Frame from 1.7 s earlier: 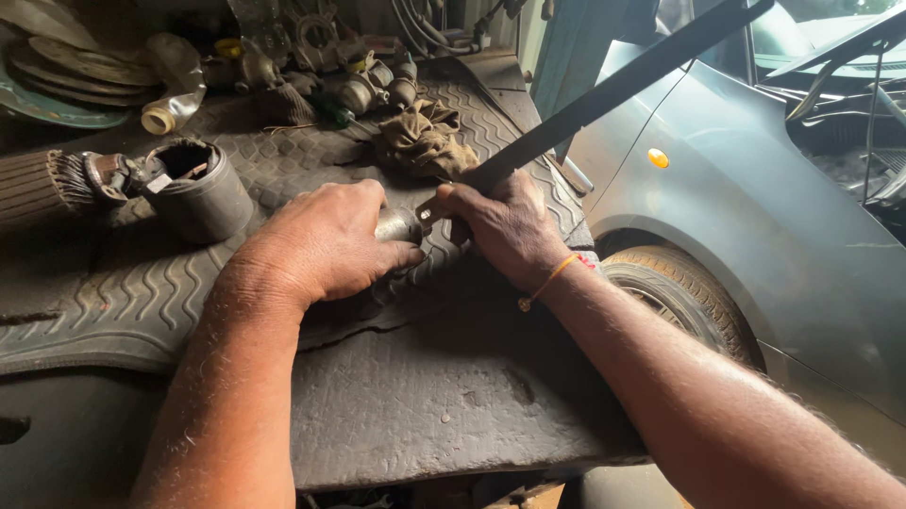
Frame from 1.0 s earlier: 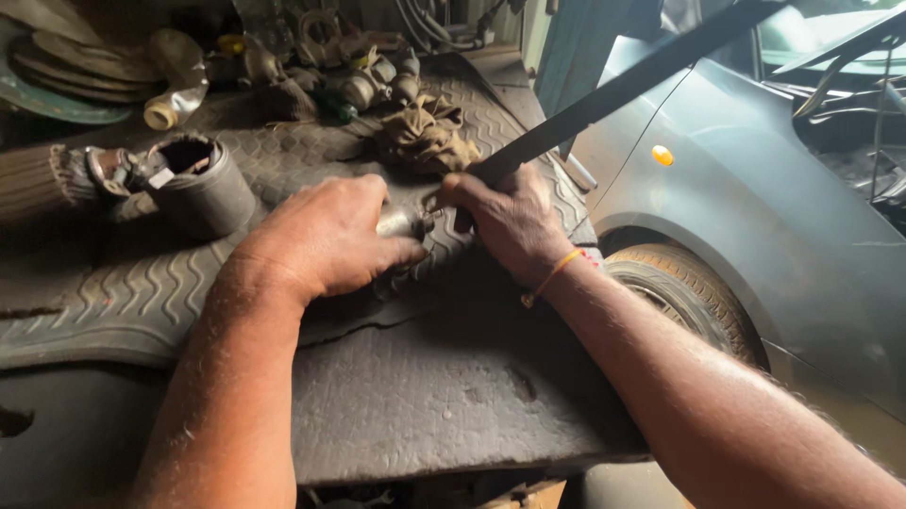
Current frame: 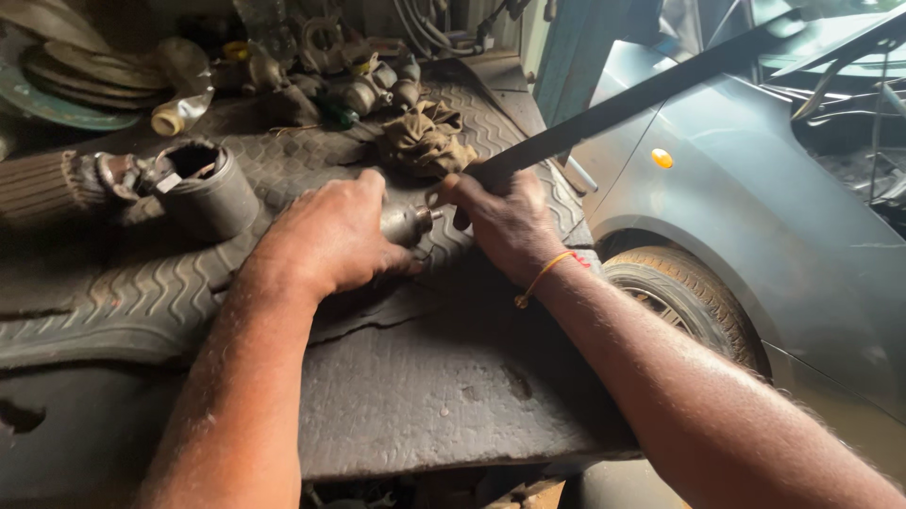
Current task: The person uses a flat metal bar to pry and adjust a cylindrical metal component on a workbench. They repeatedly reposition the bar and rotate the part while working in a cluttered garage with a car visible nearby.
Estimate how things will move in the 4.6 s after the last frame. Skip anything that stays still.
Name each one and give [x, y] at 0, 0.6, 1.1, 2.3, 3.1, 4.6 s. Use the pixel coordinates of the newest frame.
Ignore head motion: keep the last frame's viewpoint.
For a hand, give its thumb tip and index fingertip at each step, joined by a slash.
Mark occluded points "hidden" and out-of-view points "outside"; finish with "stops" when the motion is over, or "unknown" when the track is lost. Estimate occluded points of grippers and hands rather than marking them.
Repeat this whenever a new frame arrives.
long flat black metal bar: [614, 110] [590, 98] [614, 112] [613, 121] [614, 119] [586, 106]
cylindrical metal component with shaft: [378, 232] [375, 232] [373, 233] [338, 246] [343, 207] [350, 214]
left hand: [414, 271]/[372, 207] [414, 267]/[376, 225] [434, 266]/[376, 222] [293, 280]/[282, 252] [264, 131]/[308, 150] [280, 129]/[317, 169]
right hand: [447, 179]/[448, 199] [444, 191]/[439, 209] [450, 183]/[449, 199] [463, 176]/[462, 199] [466, 171]/[461, 197] [454, 185]/[452, 205]

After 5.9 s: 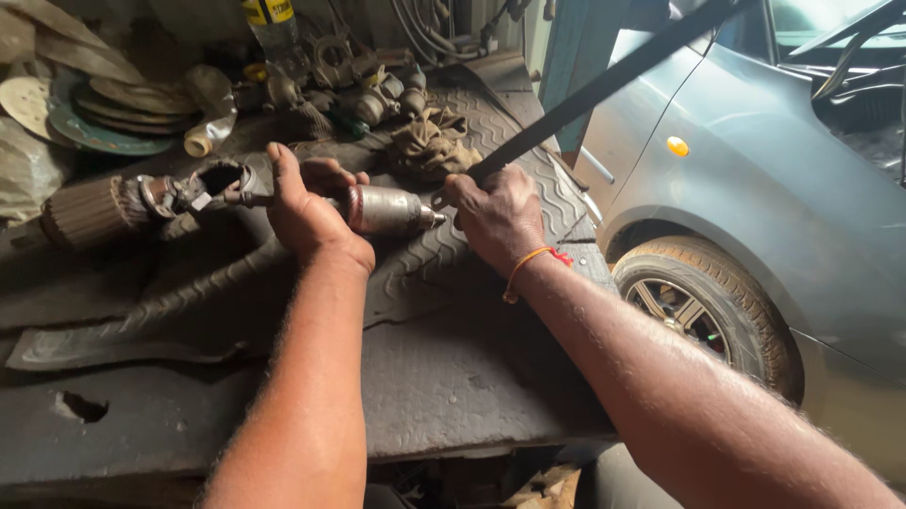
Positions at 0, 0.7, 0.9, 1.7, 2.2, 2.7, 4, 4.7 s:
long flat black metal bar: [590, 95] [595, 91] [582, 88] [609, 95] [597, 93] [591, 93] [576, 90] [590, 98]
left hand: [267, 143]/[321, 171] [263, 142]/[323, 172] [254, 159]/[316, 170] [249, 155]/[307, 177] [252, 151]/[310, 178] [252, 153]/[310, 179] [351, 140]/[345, 162] [372, 157]/[339, 165]

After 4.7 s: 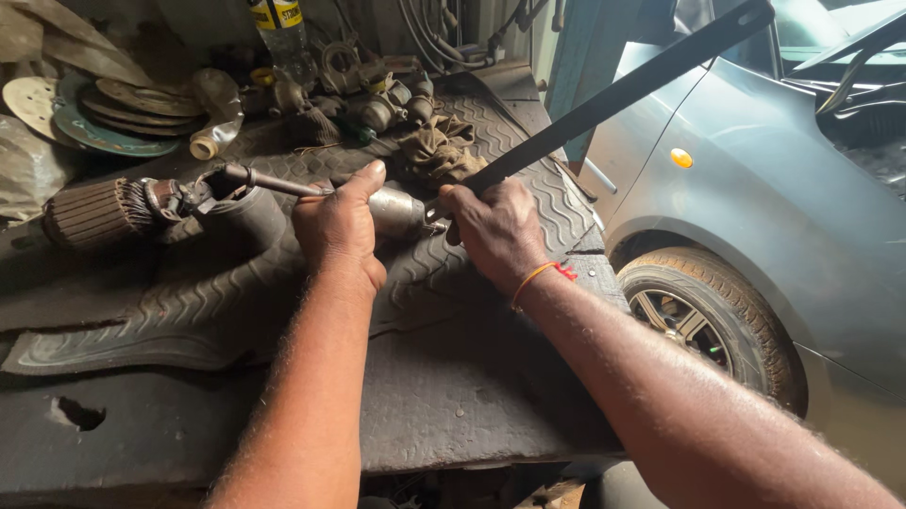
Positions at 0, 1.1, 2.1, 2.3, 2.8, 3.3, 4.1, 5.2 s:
long flat black metal bar: [597, 109] [599, 110] [592, 103] [601, 105] [602, 106] [599, 100] [576, 97] [588, 103]
left hand: [378, 166]/[345, 174] [382, 180]/[362, 174] [387, 177]/[361, 181] [388, 169]/[359, 178] [391, 163]/[359, 171] [390, 166]/[371, 176] [402, 166]/[375, 188] [397, 165]/[374, 197]

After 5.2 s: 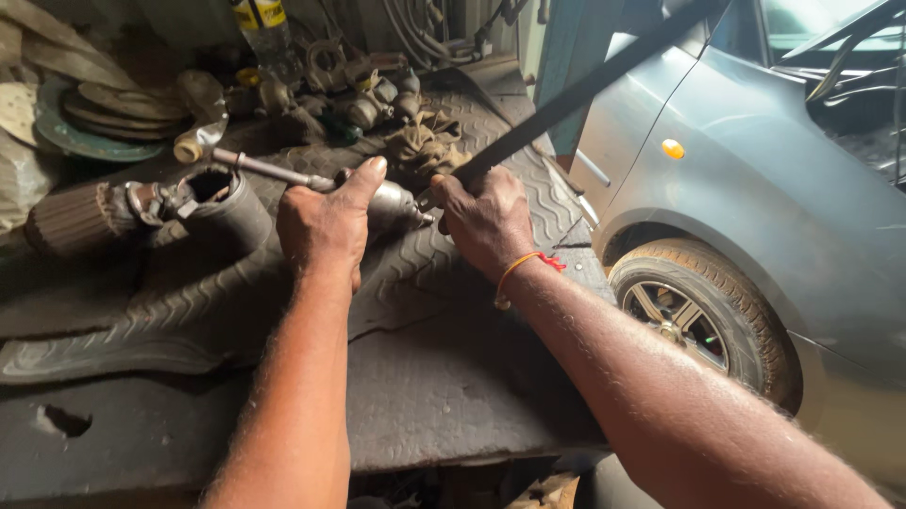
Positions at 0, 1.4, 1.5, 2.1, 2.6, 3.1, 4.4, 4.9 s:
long flat black metal bar: [572, 102] [590, 105] [590, 108] [576, 102] [561, 114] [552, 121] [582, 107] [584, 108]

